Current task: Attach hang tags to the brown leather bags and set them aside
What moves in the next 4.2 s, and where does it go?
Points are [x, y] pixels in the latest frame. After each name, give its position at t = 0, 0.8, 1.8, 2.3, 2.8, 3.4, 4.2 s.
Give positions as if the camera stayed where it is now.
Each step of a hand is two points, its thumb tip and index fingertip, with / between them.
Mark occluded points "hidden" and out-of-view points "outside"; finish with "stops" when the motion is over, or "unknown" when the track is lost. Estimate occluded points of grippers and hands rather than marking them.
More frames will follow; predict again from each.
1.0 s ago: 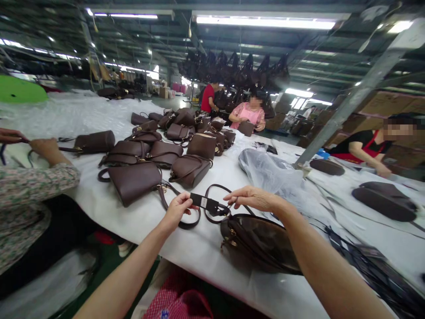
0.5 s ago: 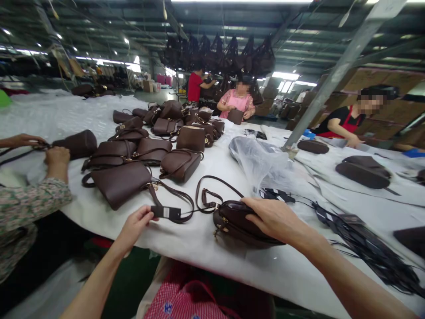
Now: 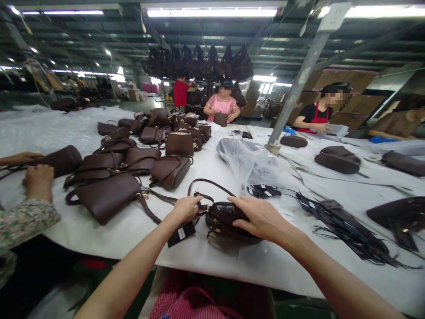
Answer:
brown leather bag: [232, 222] [247, 219] [228, 215] [233, 221] [224, 219] [222, 218] [220, 218]
left hand: [198, 210]/[204, 202] [224, 178]/[227, 179] [210, 178]/[209, 180] [245, 169]/[244, 167] [192, 141]/[190, 145] [234, 177]/[235, 164] [208, 147]/[211, 152]
right hand: [236, 220]/[228, 201] [231, 167]/[225, 165] [299, 170]/[297, 177] [296, 126]/[280, 123] [260, 213]/[268, 225] [224, 165]/[237, 174] [222, 182]/[231, 192]

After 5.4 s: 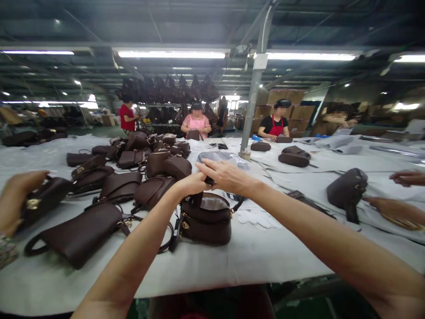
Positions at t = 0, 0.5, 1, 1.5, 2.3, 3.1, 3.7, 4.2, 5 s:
brown leather bag: [206, 220] [208, 215] [208, 214] [204, 220] [197, 228] [197, 223] [195, 224] [197, 224] [193, 226]
white paper strip: hidden hidden hidden [276, 198] [209, 207] [210, 227] [212, 248] [217, 253] [186, 197]
left hand: [209, 187]/[215, 173] [210, 187]/[205, 190] [203, 185]/[198, 188] [206, 185]/[200, 188] [199, 190]/[199, 189] [195, 190]/[193, 192] [186, 173]/[183, 178] [184, 165]/[179, 171] [195, 184]/[190, 188]
right hand: [211, 182]/[196, 166] [230, 175]/[224, 174] [256, 208]/[255, 209] [260, 201]/[255, 203] [199, 190]/[197, 192] [221, 173]/[222, 173] [219, 229]/[209, 231] [227, 236]/[218, 238] [190, 204]/[194, 214]

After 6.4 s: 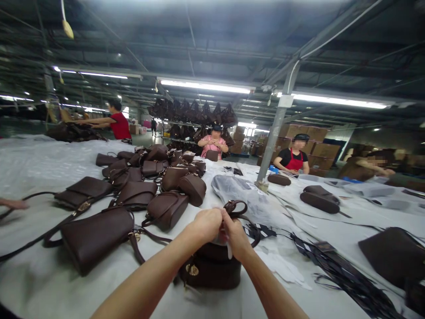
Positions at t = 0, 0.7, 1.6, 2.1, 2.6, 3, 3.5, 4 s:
white paper strip: [228, 245] [229, 234] [225, 215] [224, 209] [224, 213] [223, 213] [222, 207] hidden
left hand: [218, 225]/[221, 227] [218, 205]/[217, 215] [221, 216]/[224, 225] [217, 209]/[217, 220] [220, 213]/[221, 223] [220, 218]/[221, 221] [220, 213]/[219, 221] [224, 209]/[225, 213]
right hand: [222, 211]/[220, 224] [214, 218]/[215, 218] [224, 212]/[226, 215] [226, 211]/[225, 209] [222, 213]/[225, 210] [223, 212]/[227, 211] [223, 206]/[223, 209] [217, 189]/[217, 185]

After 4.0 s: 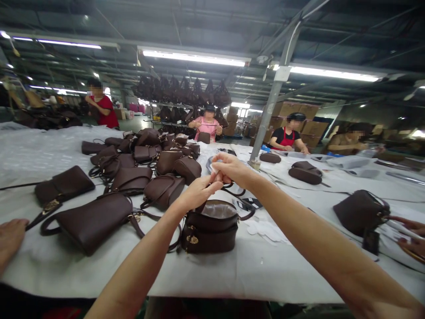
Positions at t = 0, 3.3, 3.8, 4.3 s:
brown leather bag: [209, 229] [217, 224] [217, 226] [214, 227]
left hand: [220, 185]/[221, 189] [212, 234]/[212, 238] [209, 228]/[211, 231] [222, 227]/[225, 215]

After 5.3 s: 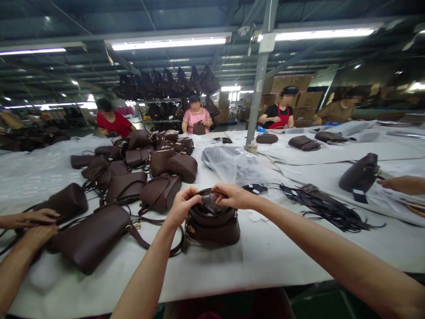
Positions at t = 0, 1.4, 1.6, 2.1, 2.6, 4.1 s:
brown leather bag: [212, 222] [213, 220] [213, 219] [214, 222] [214, 221] [237, 235]
left hand: [202, 196]/[197, 198] [194, 201]/[197, 199] [192, 190]/[196, 188] [231, 226]/[234, 215] [234, 216]/[230, 215] [244, 207]/[241, 212]
right hand: [218, 203]/[212, 197] [225, 215]/[224, 206] [229, 216]/[224, 207] [235, 209]/[232, 207] [233, 231]/[228, 211] [251, 212]/[241, 208]

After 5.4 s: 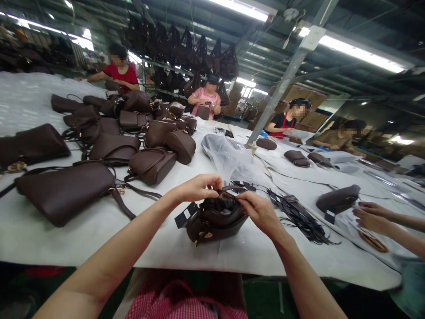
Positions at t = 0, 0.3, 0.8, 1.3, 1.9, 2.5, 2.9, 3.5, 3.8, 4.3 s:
brown leather bag: [216, 220] [217, 218] [228, 220] [236, 216] [241, 234] [244, 241] [242, 229] [240, 225] stops
black hang tag: [187, 215] [187, 215] [187, 215] [187, 215] [187, 215] [187, 215] [194, 209] [179, 215] [188, 222] hidden
left hand: [218, 196]/[220, 195] [214, 195]/[217, 195] [233, 198]/[238, 201] [234, 221]/[240, 200] [257, 215]/[257, 215] [255, 215]/[259, 221] [236, 196]/[242, 196] [219, 198]/[219, 205] [232, 211]/[231, 211] [227, 222]/[234, 215]
right hand: [240, 200]/[236, 202] [241, 195]/[236, 197] [243, 195]/[241, 195] [250, 191]/[254, 192] [268, 219]/[264, 216] [262, 228]/[268, 232] [245, 211]/[249, 216] [263, 219]/[272, 225] [256, 210]/[252, 196] [243, 221]/[240, 219]

